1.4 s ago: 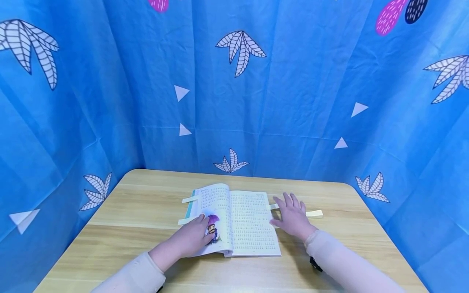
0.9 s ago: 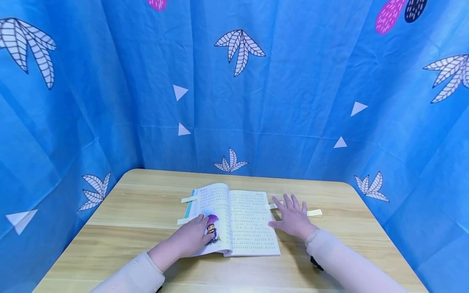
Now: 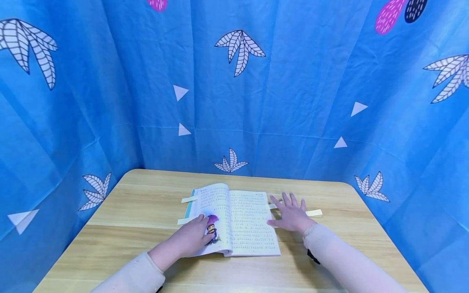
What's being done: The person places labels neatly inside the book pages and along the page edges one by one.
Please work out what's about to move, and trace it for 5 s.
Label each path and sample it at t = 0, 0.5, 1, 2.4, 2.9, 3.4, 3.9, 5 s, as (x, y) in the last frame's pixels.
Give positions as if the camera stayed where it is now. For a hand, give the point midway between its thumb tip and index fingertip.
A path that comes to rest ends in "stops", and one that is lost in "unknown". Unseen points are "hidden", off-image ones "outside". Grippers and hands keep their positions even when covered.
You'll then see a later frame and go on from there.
left hand: (208, 228) (208, 228) (208, 227) (208, 226) (204, 227) (196, 224) (192, 224) (206, 215)

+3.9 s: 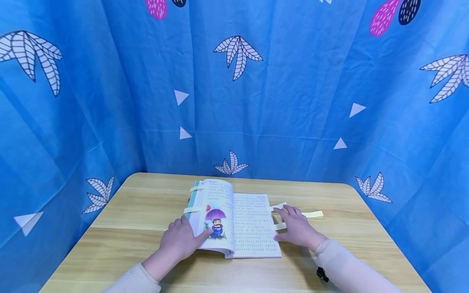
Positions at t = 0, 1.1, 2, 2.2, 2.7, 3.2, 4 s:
illustrated paperback book with teal cover: (234, 222) (237, 221) (244, 221) (246, 221) (251, 222) stops
left hand: (193, 225) (206, 216) (221, 220) (223, 220) (234, 221) (247, 219) (266, 233)
right hand: (272, 224) (273, 224) (275, 221) (276, 219) (280, 211) (283, 204) (286, 195)

